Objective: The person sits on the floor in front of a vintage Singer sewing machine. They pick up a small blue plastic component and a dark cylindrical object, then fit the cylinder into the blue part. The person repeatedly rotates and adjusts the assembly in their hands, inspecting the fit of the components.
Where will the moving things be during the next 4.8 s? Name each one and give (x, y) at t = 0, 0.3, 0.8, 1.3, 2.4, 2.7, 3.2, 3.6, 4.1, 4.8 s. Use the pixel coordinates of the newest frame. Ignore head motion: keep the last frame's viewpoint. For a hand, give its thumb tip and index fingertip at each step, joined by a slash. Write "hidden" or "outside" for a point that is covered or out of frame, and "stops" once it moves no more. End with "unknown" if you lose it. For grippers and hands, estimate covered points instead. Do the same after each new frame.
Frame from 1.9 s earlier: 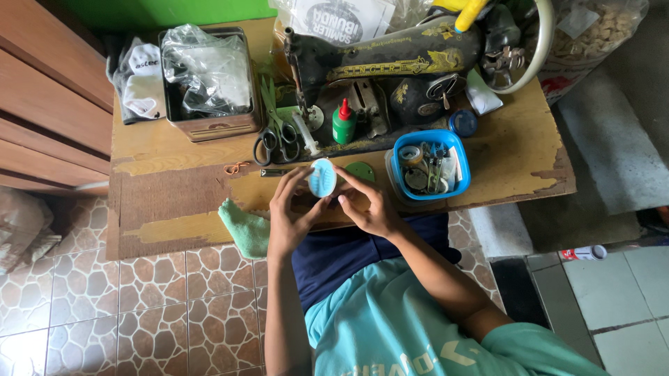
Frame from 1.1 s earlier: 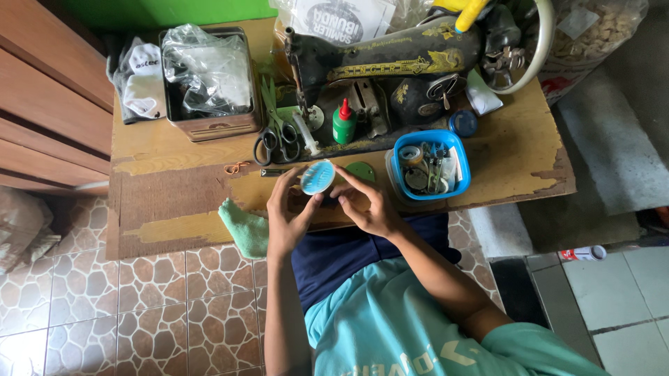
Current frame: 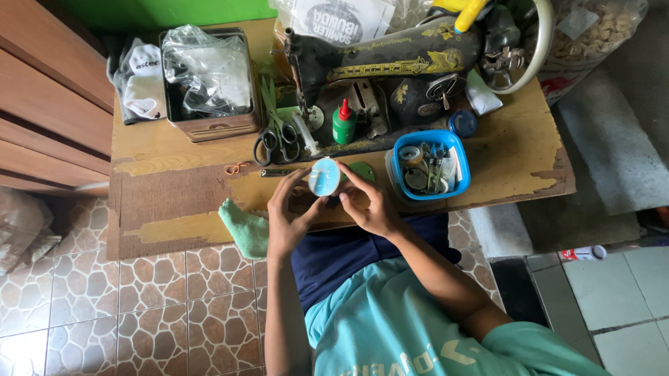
left hand: (326, 200)/(308, 170) (317, 192)/(305, 171) (308, 187)/(301, 170) (307, 186)/(302, 172) (303, 183)/(306, 165) (304, 183)/(304, 166) (311, 187)/(303, 169) (318, 191)/(304, 169) stops

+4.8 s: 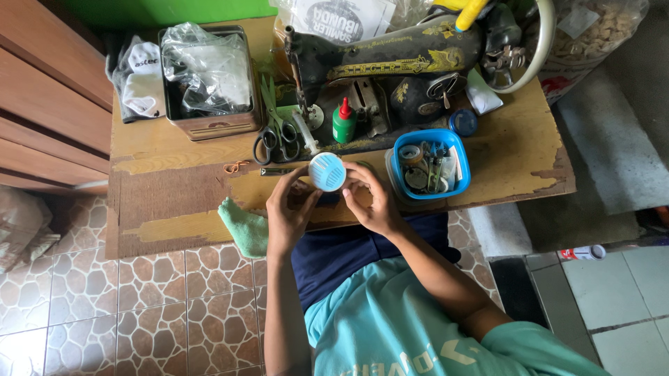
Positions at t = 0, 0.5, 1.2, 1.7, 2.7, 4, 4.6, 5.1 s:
right hand: (343, 192)/(345, 163) (342, 193)/(342, 162) (344, 194)/(340, 161) (339, 196)/(333, 168) (340, 198)/(332, 172) (341, 199)/(333, 173) (342, 192)/(342, 162) (342, 192)/(344, 164)

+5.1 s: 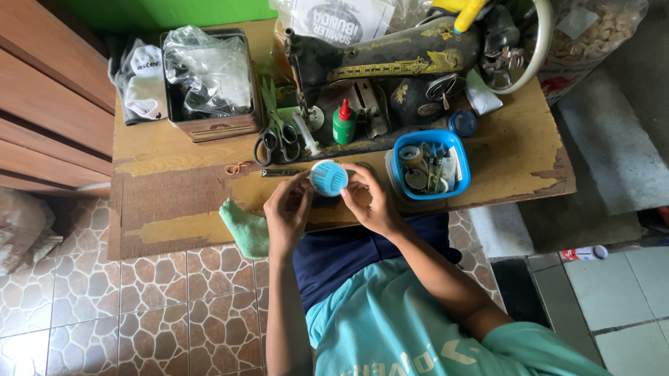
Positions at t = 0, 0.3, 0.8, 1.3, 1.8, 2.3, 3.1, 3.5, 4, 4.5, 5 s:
left hand: (311, 191)/(307, 173) (312, 191)/(307, 173) (314, 190)/(307, 174) (313, 189)/(307, 173) (311, 188)/(304, 186) (311, 191)/(307, 188) (313, 193)/(311, 179) stops
right hand: (342, 192)/(344, 165) (341, 194)/(343, 165) (342, 193)/(344, 166) (343, 191)/(346, 164) (343, 188)/(342, 179) stops

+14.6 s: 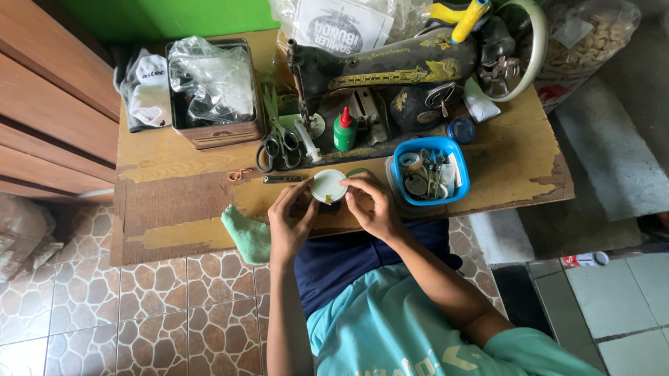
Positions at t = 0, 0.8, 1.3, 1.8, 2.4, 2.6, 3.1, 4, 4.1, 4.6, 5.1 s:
left hand: (316, 201)/(310, 178) (314, 199)/(308, 193) stops

